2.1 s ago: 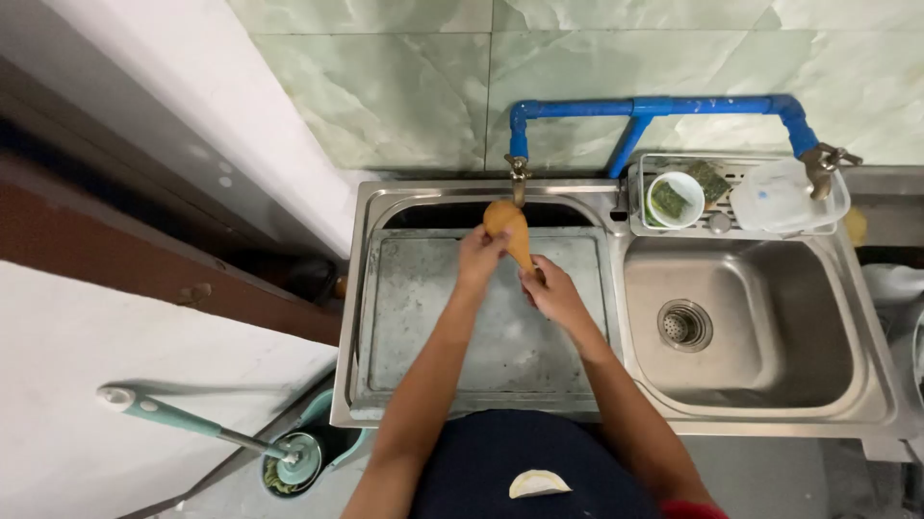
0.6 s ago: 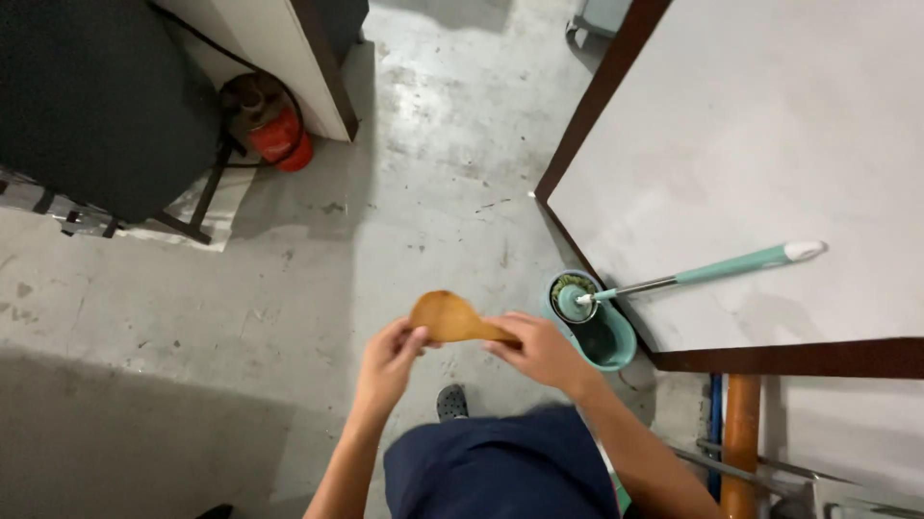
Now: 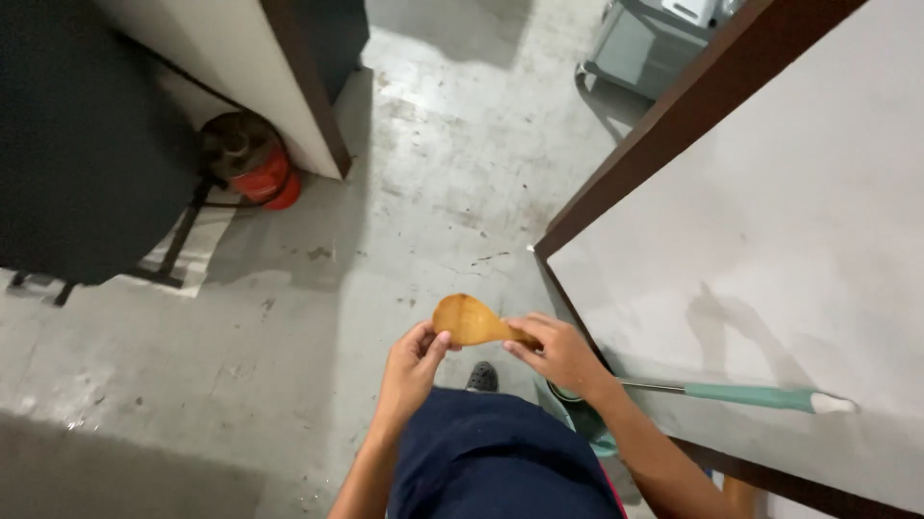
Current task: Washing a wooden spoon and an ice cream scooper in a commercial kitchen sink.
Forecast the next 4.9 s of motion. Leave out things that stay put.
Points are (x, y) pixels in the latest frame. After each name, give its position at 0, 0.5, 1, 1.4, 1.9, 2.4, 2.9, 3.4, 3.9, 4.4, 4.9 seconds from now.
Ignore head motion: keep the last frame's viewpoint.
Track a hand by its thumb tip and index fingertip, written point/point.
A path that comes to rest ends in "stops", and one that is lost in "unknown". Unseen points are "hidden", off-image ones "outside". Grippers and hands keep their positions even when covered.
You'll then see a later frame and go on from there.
wooden spoon: (481, 324) (486, 202) (530, 318) outside outside outside outside outside outside outside outside
left hand: (445, 337)/(452, 327) (455, 189)/(458, 190) (515, 280)/(521, 280) outside outside outside outside outside outside outside outside
right hand: (504, 347)/(504, 325) (492, 230)/(499, 216) (511, 350)/(531, 348) outside outside outside outside outside outside outside outside

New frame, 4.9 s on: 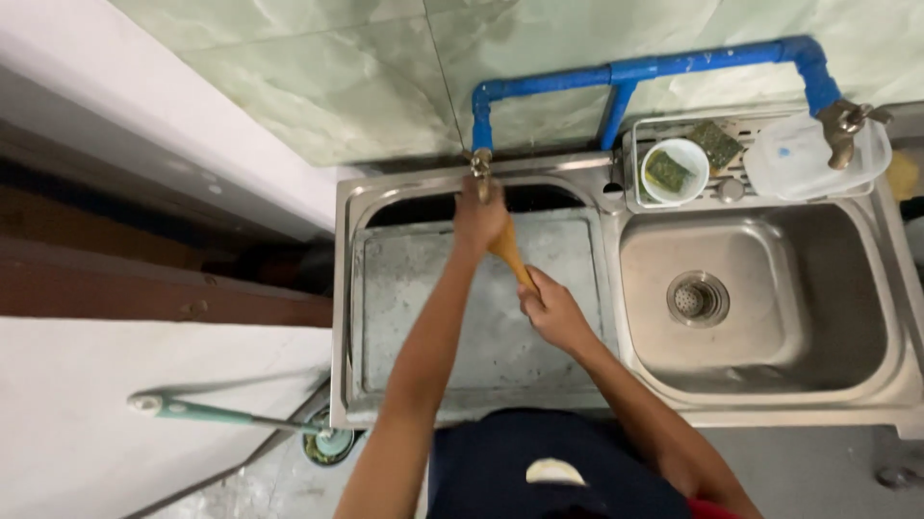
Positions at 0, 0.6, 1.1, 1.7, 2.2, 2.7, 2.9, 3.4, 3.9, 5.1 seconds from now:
wooden spoon: (508, 251) (522, 263) (512, 243) (487, 242) (506, 243) (491, 207) (463, 193) (475, 195) (470, 195) (521, 201)
left hand: (499, 180)/(479, 173) (516, 193)/(496, 175) (495, 196)/(500, 192) (446, 191)/(469, 203) (516, 213)/(499, 205) (485, 204)/(492, 205) (452, 185)/(454, 190) (468, 190)/(471, 193) (462, 191)/(460, 193) (501, 220)/(484, 232)
right hand: (521, 291)/(515, 276) (525, 286)/(519, 268) (528, 283)/(519, 263) (505, 281)/(503, 277) (512, 283)/(526, 274) (493, 216)/(491, 224) (468, 211)/(468, 236) (476, 211)/(472, 216) (488, 211)/(487, 218) (553, 173)/(538, 165)

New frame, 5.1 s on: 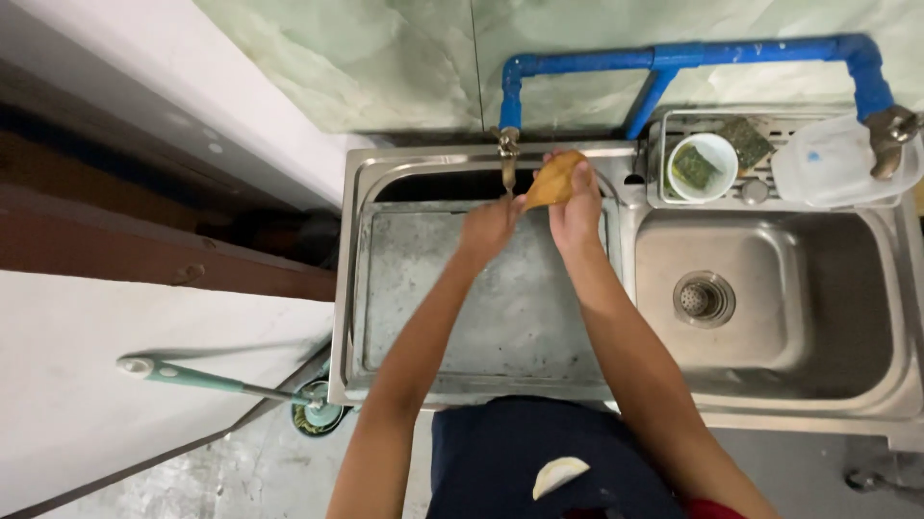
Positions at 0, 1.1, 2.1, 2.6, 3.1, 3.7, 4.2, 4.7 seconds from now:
wooden spoon: (547, 186) (592, 167) (582, 158) (568, 181) (563, 163) (539, 168) (534, 176) (518, 226)
left hand: (523, 204)/(504, 215) (558, 195)/(544, 223) (532, 195)/(539, 188) (520, 214)/(524, 224) (519, 197)/(525, 227) (531, 227)/(531, 242) (510, 199)/(509, 234) (517, 176)/(510, 179)
right hand: (585, 159)/(570, 150) (628, 140)/(587, 161) (547, 170)/(545, 171) (541, 181)/(531, 188) (535, 194)/(538, 179) (545, 156)/(526, 161) (531, 184)/(518, 194) (528, 272)/(520, 283)

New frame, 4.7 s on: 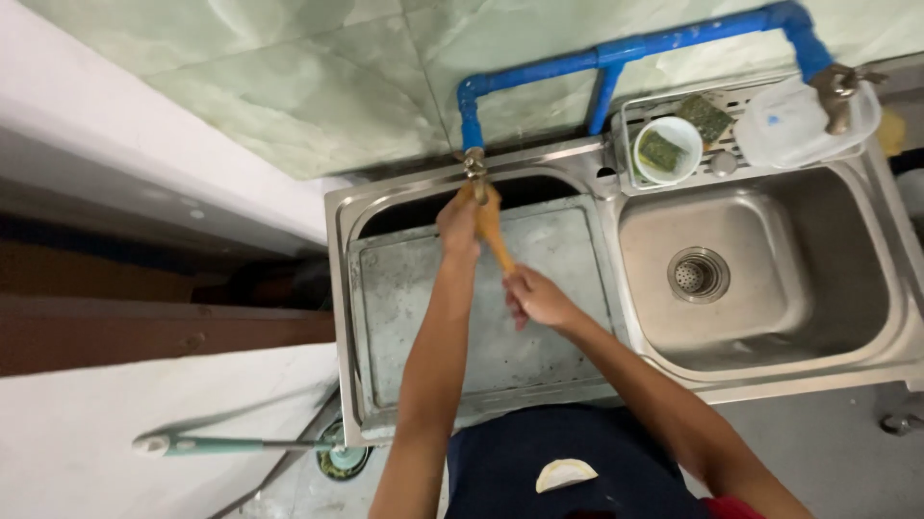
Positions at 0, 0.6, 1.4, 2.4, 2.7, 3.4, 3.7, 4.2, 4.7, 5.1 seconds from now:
wooden spoon: (492, 231) (503, 239) (495, 230) (492, 227) (503, 226) (464, 199) (485, 184) (487, 240) (500, 210) (495, 235)
left hand: (482, 183)/(477, 188) (520, 193)/(487, 166) (494, 198)/(475, 196) (480, 201)/(489, 189) (483, 182)/(483, 193) (445, 179)/(450, 191) (467, 205)/(473, 202) (453, 227)/(460, 225) (510, 207)/(507, 196) (471, 189)/(482, 210)
right hand: (509, 274)/(504, 285) (509, 273)/(504, 259) (510, 270)/(511, 243) (499, 263)/(505, 247) (505, 264)/(517, 254) (478, 228)/(476, 249) (487, 193)/(477, 214) (488, 237)/(491, 263) (510, 259)/(507, 238) (488, 280)/(499, 249)

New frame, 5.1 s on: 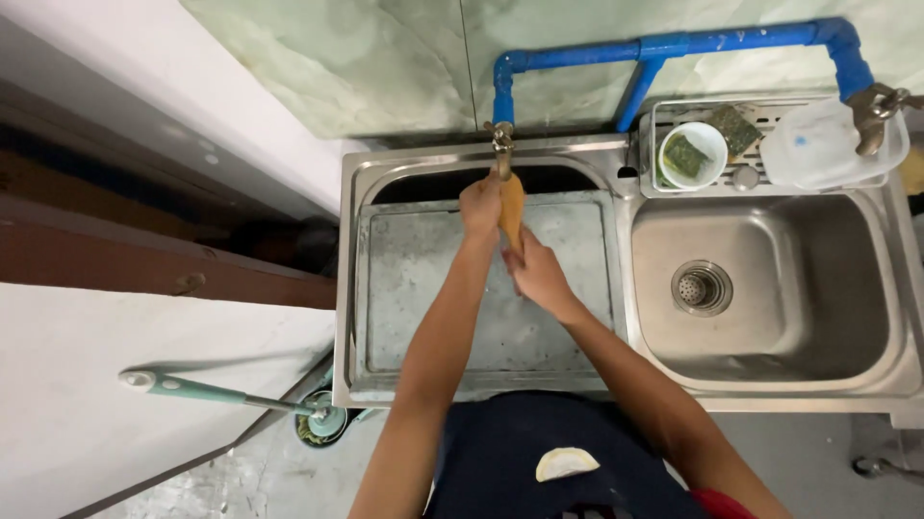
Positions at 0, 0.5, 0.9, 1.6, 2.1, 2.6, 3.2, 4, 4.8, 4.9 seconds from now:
wooden spoon: (511, 216) (509, 217) (516, 217) (521, 220) (496, 203) (438, 183) (500, 191) (509, 195) (505, 222) (509, 208)
left hand: (492, 169)/(501, 192) (506, 166)/(500, 157) (509, 170)/(514, 170) (498, 170)/(512, 168) (476, 177)/(475, 185) (395, 159)/(406, 166) (475, 176)/(481, 188) (515, 188)/(482, 166) (460, 131)/(466, 143) (459, 145)/(475, 156)
right hand: (500, 257)/(514, 229) (515, 250)/(513, 225) (522, 247)/(521, 215) (524, 250)/(537, 229) (507, 230)/(512, 214) (482, 201)/(503, 221) (514, 187)/(516, 207) (524, 215)/(522, 202) (507, 251)/(508, 231) (521, 227)/(513, 248)

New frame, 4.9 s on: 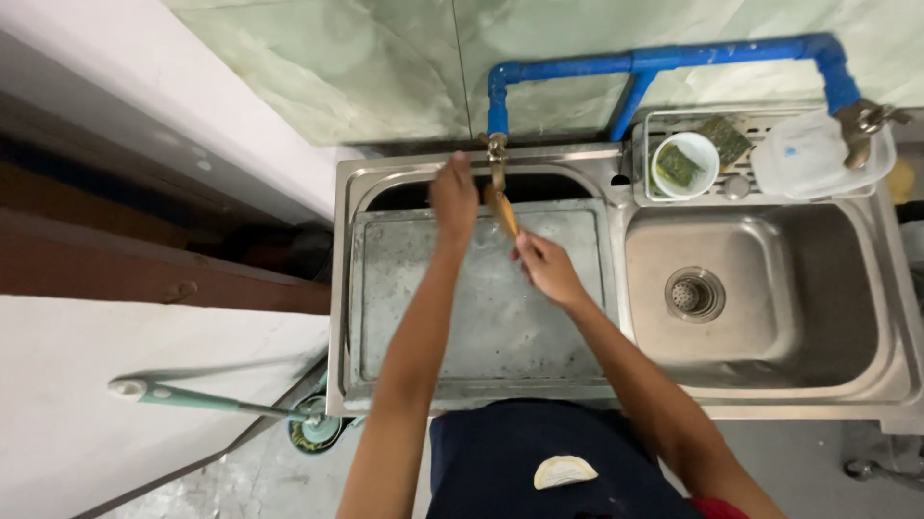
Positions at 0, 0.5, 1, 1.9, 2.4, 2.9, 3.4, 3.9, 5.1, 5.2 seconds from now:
wooden spoon: (507, 218) (509, 206) (511, 233) (470, 199) (473, 202) (503, 225) (533, 248) (567, 274) (579, 312) (582, 310)
left hand: (457, 155)/(473, 166) (504, 191)/(489, 191) (504, 174)/(486, 151) (454, 188)/(447, 188) (442, 177)/(444, 178) (449, 212)/(451, 221) (521, 156)/(480, 149) (483, 166)/(510, 139) (485, 151)/(503, 134) (476, 149)/(501, 129)
right hand: (519, 237)/(511, 257) (510, 230)/(520, 218) (509, 245)/(508, 232) (464, 228)/(473, 214) (535, 262)/(542, 271) (517, 245)/(517, 239) (508, 210)/(517, 221) (595, 291)/(581, 278) (598, 335)/(598, 314) (601, 337)/(600, 318)

